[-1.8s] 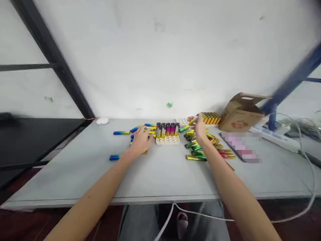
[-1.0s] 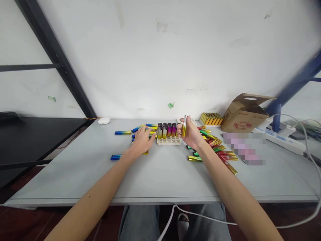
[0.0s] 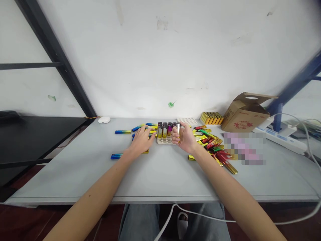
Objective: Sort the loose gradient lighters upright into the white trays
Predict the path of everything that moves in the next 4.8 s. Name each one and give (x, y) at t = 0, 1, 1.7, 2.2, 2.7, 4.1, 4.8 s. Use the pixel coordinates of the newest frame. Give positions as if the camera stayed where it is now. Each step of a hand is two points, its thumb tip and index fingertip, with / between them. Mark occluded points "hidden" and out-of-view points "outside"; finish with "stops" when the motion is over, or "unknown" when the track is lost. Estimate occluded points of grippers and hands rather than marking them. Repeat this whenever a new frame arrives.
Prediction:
silver-gold gradient lighter: (178, 130) (180, 129) (169, 131) stops
right hand: (178, 122)/(178, 131) (178, 120)/(175, 125) (172, 132)/(169, 128) (174, 131)/(171, 127) (193, 121)/(192, 116) (193, 115)/(191, 114) (192, 116)/(194, 117)

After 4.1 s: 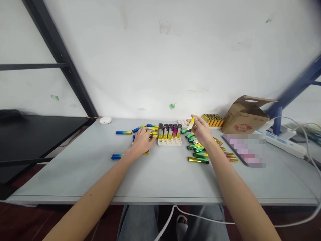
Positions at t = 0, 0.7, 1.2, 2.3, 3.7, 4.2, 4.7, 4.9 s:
silver-gold gradient lighter: (191, 124) (190, 121) (191, 121) (191, 125) (185, 128) (176, 133) stops
left hand: (154, 137)/(154, 132) (154, 137)/(154, 132) (154, 137)/(154, 132) (154, 137)/(153, 131) (155, 137)/(154, 132) (155, 137)/(154, 132) (149, 134)/(148, 130) (147, 133)/(147, 132)
right hand: (194, 117)/(192, 116) (193, 117)/(195, 119) (194, 117)/(194, 118) (194, 117)/(191, 127) (184, 121)/(181, 122) (176, 133)/(174, 129) stops

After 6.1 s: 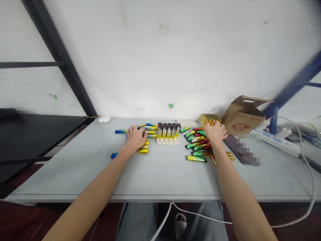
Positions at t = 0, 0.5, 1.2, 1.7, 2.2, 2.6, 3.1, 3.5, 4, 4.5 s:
silver-gold gradient lighter: (143, 133) (143, 134) (144, 129) (163, 133) (182, 126) (187, 127) (187, 127) (186, 127) (188, 125) (178, 132)
left hand: (145, 132)/(145, 133) (145, 133)/(144, 135) (147, 130)/(148, 127) (163, 133)/(162, 128) (151, 126)/(153, 121) (155, 128)/(157, 126) (155, 129)/(158, 128) (155, 129)/(157, 130) (154, 129)/(156, 129) (153, 128)/(155, 129)
right hand: (208, 124)/(212, 122) (201, 121)/(202, 117) (187, 123)/(185, 119) (161, 138)/(159, 133) (180, 123)/(180, 124) (189, 119)/(188, 131) (188, 120)/(188, 131) (188, 118)/(186, 130) (189, 118)/(184, 123) (179, 130)/(180, 128)

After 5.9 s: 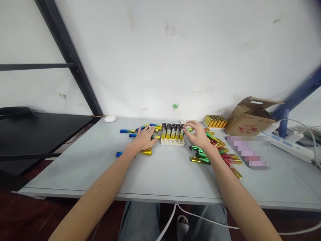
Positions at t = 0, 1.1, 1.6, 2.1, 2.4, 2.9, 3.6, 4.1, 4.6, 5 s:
silver-gold gradient lighter: hidden (149, 133) (153, 123) (183, 131) (194, 125) (193, 127) (183, 131) (164, 133) stops
left hand: (157, 137)/(157, 128) (151, 133)/(153, 133) (158, 125)/(156, 123) (164, 131)/(163, 121) (165, 142)/(158, 134) (166, 144)/(162, 136) (164, 143)/(163, 137) (165, 144)/(161, 137) stops
right hand: (185, 130)/(183, 128) (185, 129)/(183, 128) (178, 132)/(177, 126) (174, 132)/(176, 136) (191, 122)/(189, 122) (194, 120)/(193, 132) (184, 123)/(178, 127) (168, 138)/(166, 134) (168, 137)/(165, 133) (168, 137)/(164, 128)

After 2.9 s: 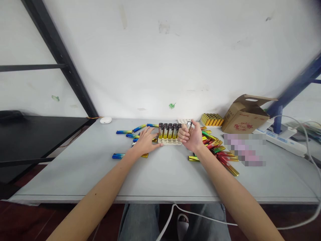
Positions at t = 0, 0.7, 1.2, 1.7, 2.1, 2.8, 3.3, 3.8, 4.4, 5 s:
silver-gold gradient lighter: (189, 127) (179, 130) (161, 134) stops
silver-gold gradient lighter: hidden hidden hidden hidden hidden hidden (202, 138) (195, 118) (194, 124) (191, 125)
right hand: (190, 120)/(190, 132) (179, 122)/(174, 127) (165, 138)/(162, 134) (164, 137)/(162, 134) (165, 137)/(161, 128) (197, 122)/(195, 112) (198, 142)/(197, 142) (193, 112)/(190, 113) (196, 114)/(194, 125) (192, 117)/(192, 128)

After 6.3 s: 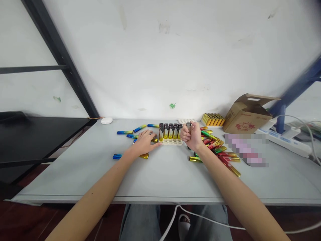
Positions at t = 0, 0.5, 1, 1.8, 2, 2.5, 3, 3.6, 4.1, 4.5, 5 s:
silver-gold gradient lighter: (189, 127) (189, 128) (181, 132) (166, 135) stops
left hand: (162, 143)/(158, 139) (162, 144)/(157, 139) (162, 143)/(157, 139) (162, 143)/(157, 140) (162, 143)/(157, 140) (162, 143)/(158, 139) (162, 143)/(158, 139) (162, 143)/(159, 140) (140, 124)/(143, 126) (143, 126)/(146, 129) (145, 127)/(146, 128)
right hand: (189, 120)/(190, 131) (189, 121)/(190, 132) (181, 124)/(176, 129) (170, 136)/(168, 132) (171, 135)/(166, 131) (172, 136)/(167, 129) (171, 137)/(166, 129) (166, 144)/(166, 127) (167, 144)/(166, 127) (168, 142)/(168, 126) (151, 164)/(146, 150)

